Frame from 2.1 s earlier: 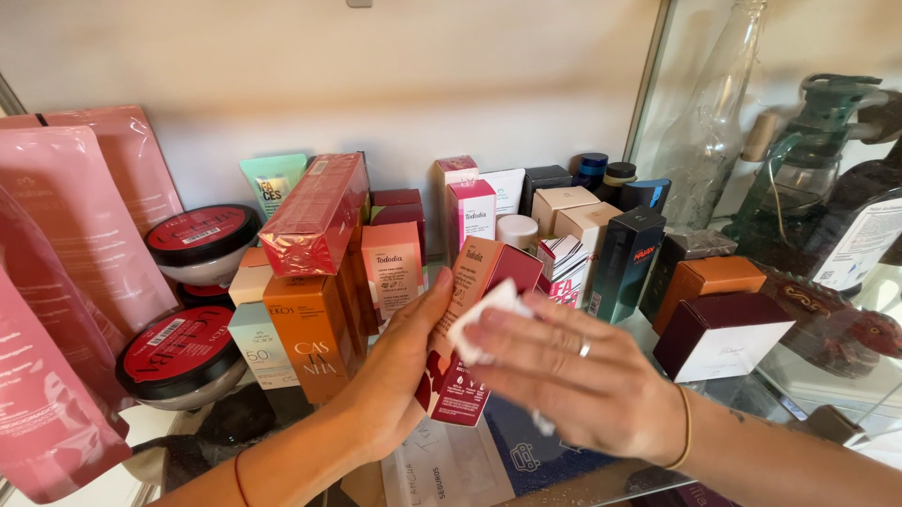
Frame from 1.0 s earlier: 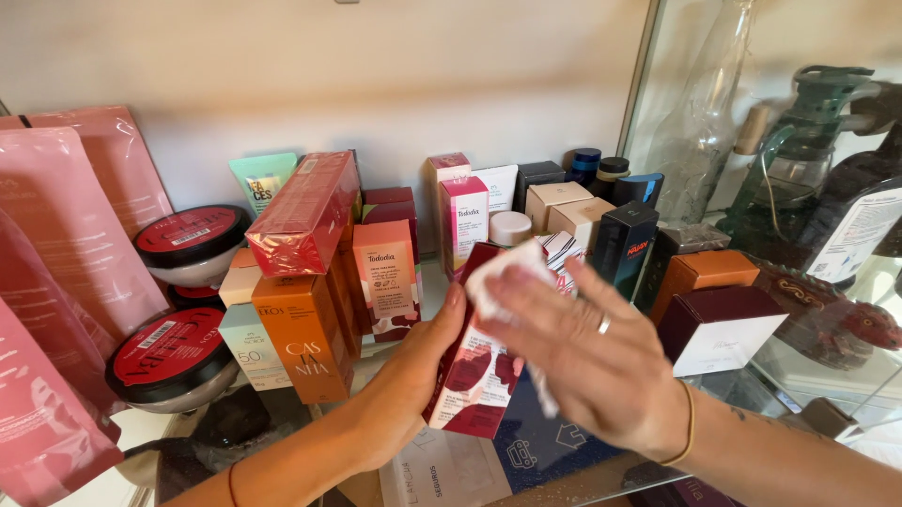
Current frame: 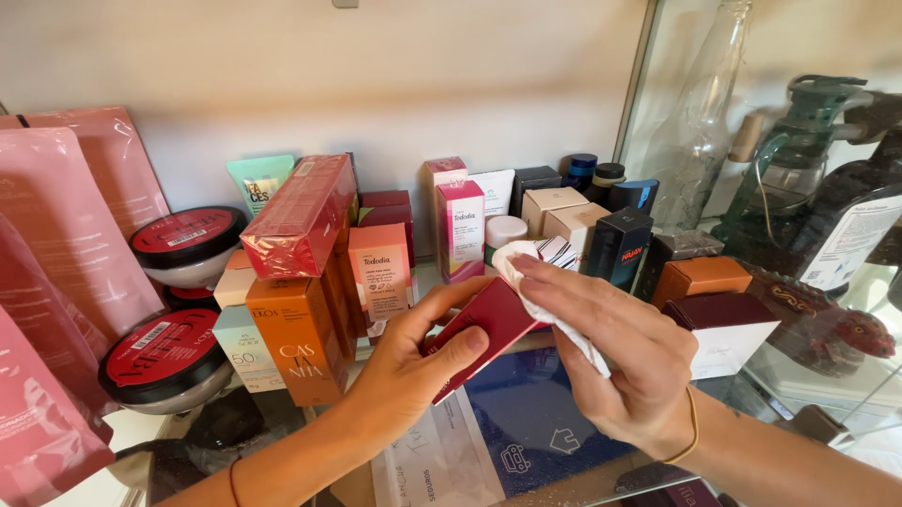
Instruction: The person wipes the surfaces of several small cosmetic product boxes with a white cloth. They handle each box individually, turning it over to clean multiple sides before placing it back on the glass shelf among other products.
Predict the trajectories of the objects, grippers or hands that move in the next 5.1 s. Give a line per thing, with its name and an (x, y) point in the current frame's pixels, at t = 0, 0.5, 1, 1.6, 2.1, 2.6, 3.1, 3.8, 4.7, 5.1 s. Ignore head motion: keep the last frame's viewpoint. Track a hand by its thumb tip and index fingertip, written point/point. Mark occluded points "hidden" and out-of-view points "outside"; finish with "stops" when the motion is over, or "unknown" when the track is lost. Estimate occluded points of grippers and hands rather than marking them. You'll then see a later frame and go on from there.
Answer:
pink and maroon Tododia box: (486, 327) (479, 320) (462, 295) (450, 280) (476, 278) (475, 270) (471, 260) stops
pink and maroon Tododia box: (381, 277) (381, 277) (381, 277) (381, 277) (381, 277) (381, 277) (381, 277) (381, 277) (418, 334) (469, 365)
white cloth: (533, 289) (565, 283) (448, 390) (534, 322) hidden hidden hidden hidden hidden hidden
left hand: (486, 333)/(495, 280) (445, 303)/(496, 291) (422, 269)/(474, 262) (419, 262)/(455, 240) (503, 328)/(452, 283) (496, 344)/(439, 266) (514, 393)/(457, 304) (515, 412)/(497, 346) (550, 434)/(518, 318) (541, 451)/(527, 329)
right hand: (569, 319)/(530, 290) (581, 293)/(547, 261) (490, 468)/(458, 450) (560, 377)/(540, 383) (438, 295)/(478, 244) (487, 268)/(461, 231) (479, 239)/(461, 207) (428, 233)/(422, 230) (495, 346)/(502, 330) (533, 397)/(521, 365)

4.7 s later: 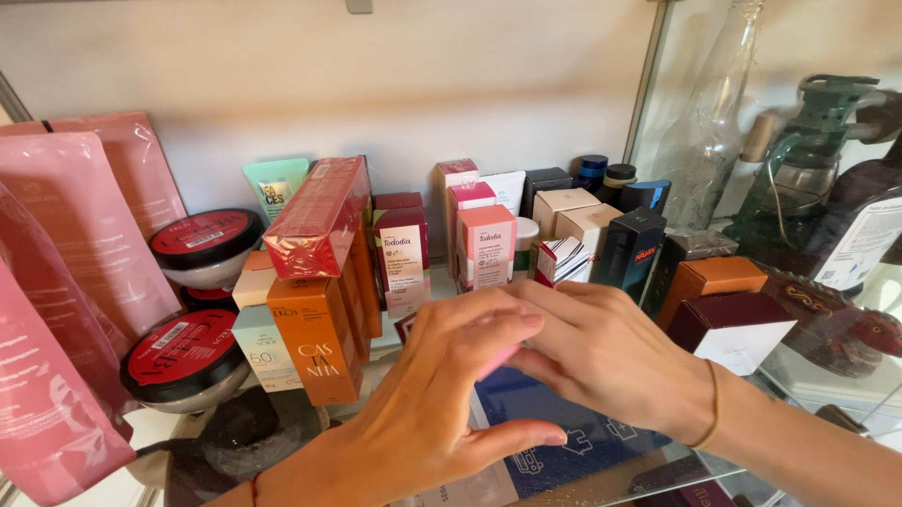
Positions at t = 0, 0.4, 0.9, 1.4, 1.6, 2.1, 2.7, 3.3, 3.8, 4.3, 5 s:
pink and maroon Tododia box: (430, 335) (481, 368) (483, 371) (481, 358) (480, 356) (464, 350) (468, 348) (468, 346) (456, 346) (456, 361) (432, 347)
pink cream tube with white cap: hidden hidden hidden hidden hidden hidden hidden hidden (531, 373) (552, 353) (582, 325)
left hand: (561, 438)/(529, 320) (551, 455)/(536, 331) (555, 462)/(539, 332) (500, 393)/(520, 312) (487, 370)/(517, 325) (490, 378)/(530, 341) (456, 386)/(494, 382) (489, 390)/(498, 390) (484, 380)/(496, 386) (510, 394)/(523, 374) (516, 417)/(488, 337)
right hand: (505, 349)/(512, 332) (543, 401)/(531, 368) (539, 399)/(528, 368) (584, 376)/(599, 406) (554, 487)/(571, 421) (531, 464)/(542, 413) (527, 486)/(507, 365) (542, 376)/(590, 424) (524, 391)/(513, 356) (535, 388)/(527, 365) (674, 322)/(668, 293)

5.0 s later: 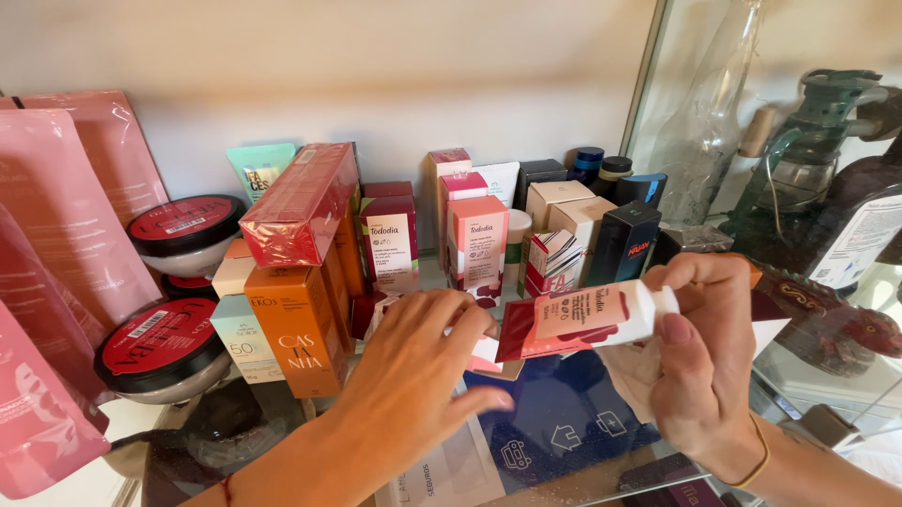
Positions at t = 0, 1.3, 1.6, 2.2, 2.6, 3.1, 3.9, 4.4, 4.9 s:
pink and maroon Tododia box: (430, 338) (479, 357) stops
white cloth: (634, 375) (532, 250) (488, 256) (439, 340) (486, 289) (483, 274) (502, 278) (508, 277) (497, 283)
pink cream tube with white cap: (581, 318) (487, 309) (476, 303) (465, 278) (441, 284) (453, 335) (454, 302) (466, 318) (464, 301)
left hand: (512, 409)/(486, 329) (479, 290)/(488, 247) (467, 286)/(472, 242) (451, 264)/(479, 250) (418, 247)/(461, 242) (432, 259)/(511, 312) (491, 318)/(485, 260) (522, 367)/(491, 254) (479, 298)/(512, 259)
right hand: (673, 316)/(667, 287) (555, 268)/(524, 252) (517, 307)/(487, 277) (464, 394)/(426, 372) (537, 324)/(495, 314) (523, 332)/(473, 304) (560, 331)/(513, 328) (551, 324)/(515, 325) (549, 324)/(508, 323)

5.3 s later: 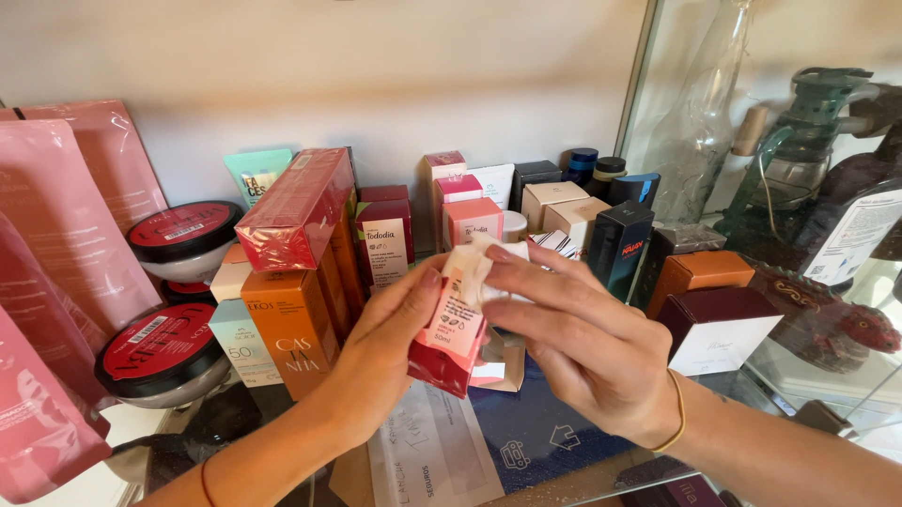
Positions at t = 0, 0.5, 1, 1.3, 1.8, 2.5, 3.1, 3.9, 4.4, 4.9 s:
pink and maroon Tododia box: (479, 366) (479, 366) (479, 366) (479, 366) (479, 366) (479, 366) (479, 366) (479, 366) (479, 366) (437, 357)
white cloth: (476, 270) (426, 343) (436, 333) (480, 263) (414, 362) (409, 381) (453, 351) (547, 348) (653, 369) (614, 389)
pink cream tube with white cap: (454, 324) (430, 280) (438, 279) (455, 317) (440, 306) (429, 298) (413, 298) (466, 335) (557, 334) (534, 306)
left hand: (436, 277)/(476, 253) (407, 255)/(439, 231) (411, 257)/(458, 251) (440, 276)/(475, 264) (423, 261)/(479, 306) (390, 239)/(486, 266) (367, 231)/(446, 234) (513, 403)/(442, 204) (490, 412)/(475, 239) (476, 397)/(477, 352)
right hand: (535, 330)/(491, 310) (451, 406)/(411, 382) (463, 396)/(427, 376) (522, 317)/(476, 289) (440, 439)/(405, 408) (444, 480)/(406, 462) (463, 402)/(460, 387) (484, 379)/(482, 300) (594, 385)/(600, 310) (593, 349)/(579, 306)

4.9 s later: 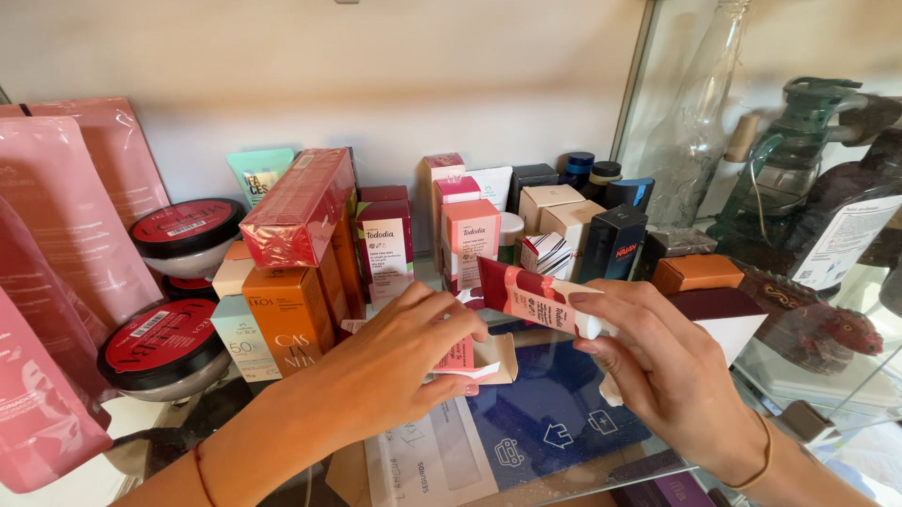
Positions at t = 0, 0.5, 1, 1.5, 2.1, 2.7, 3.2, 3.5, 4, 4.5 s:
pink and maroon Tododia box: (440, 349) (429, 305) (436, 317) (444, 322) (455, 343) (464, 374) (470, 383) (487, 382) (476, 401) (471, 378)
white cloth: (613, 383) (614, 384) (617, 387) (614, 394) (605, 405) (615, 386) (630, 397) (621, 403) hidden hidden
pink cream tube with white cap: (536, 301) (542, 303) (554, 307) (555, 321) (513, 346) (504, 367) (510, 391) hidden hidden hidden
left hand: (476, 391)/(478, 347) (479, 341)/(471, 258) (490, 355)/(488, 267) (492, 362)/(501, 279) (506, 386)/(514, 302) (511, 408)/(520, 338) (522, 414)/(545, 419) (521, 411)/(503, 392) (509, 423)/(497, 385) (521, 429)/(496, 325)
right hand: (592, 344)/(579, 302) (612, 337)/(596, 296) (619, 337)/(612, 281) (619, 350)/(610, 296) (577, 371)/(556, 348) (554, 412)/(564, 346) (572, 426)/(603, 363) (567, 433)/(585, 371) (544, 422)/(534, 397) (546, 419)/(516, 378)

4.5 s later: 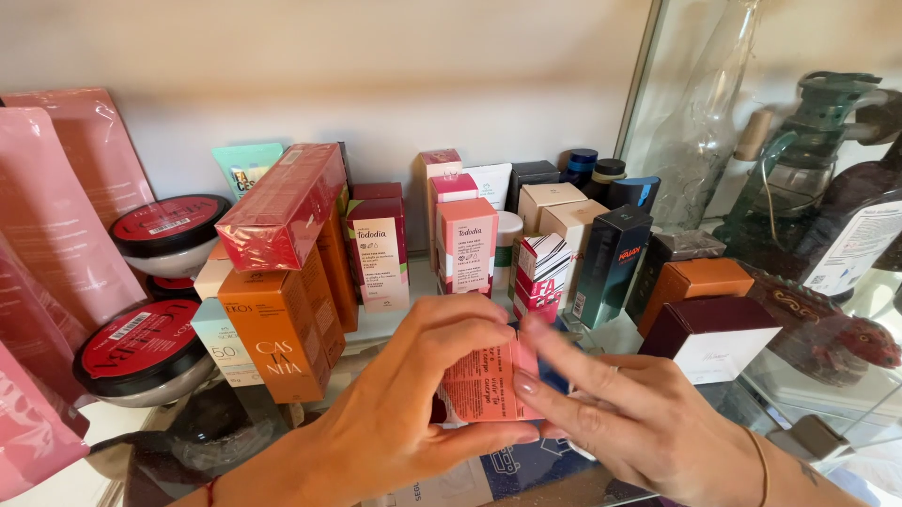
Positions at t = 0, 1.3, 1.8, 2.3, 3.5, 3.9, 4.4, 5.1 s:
pink and maroon Tododia box: (479, 384) (455, 309) (458, 313) (484, 333) (419, 273) (425, 297) (441, 305) (421, 271)
white cloth: hidden (509, 361) (454, 328) (484, 283) (407, 343) (407, 375) (446, 320) (470, 339)
left hand: (529, 436)/(505, 328) (436, 290)/(437, 247) (432, 273)/(442, 253) (498, 344)/(467, 249) (380, 229)/(459, 226) (377, 233)/(473, 257) (397, 242)/(470, 256) (381, 222)/(475, 244)
right hand: (554, 424)/(524, 382) (539, 415)/(524, 396) (477, 361)/(445, 334) (527, 271)/(464, 277) (463, 396)/(420, 367) (460, 411)/(409, 394) (479, 387)/(461, 364) (466, 428)/(446, 404)

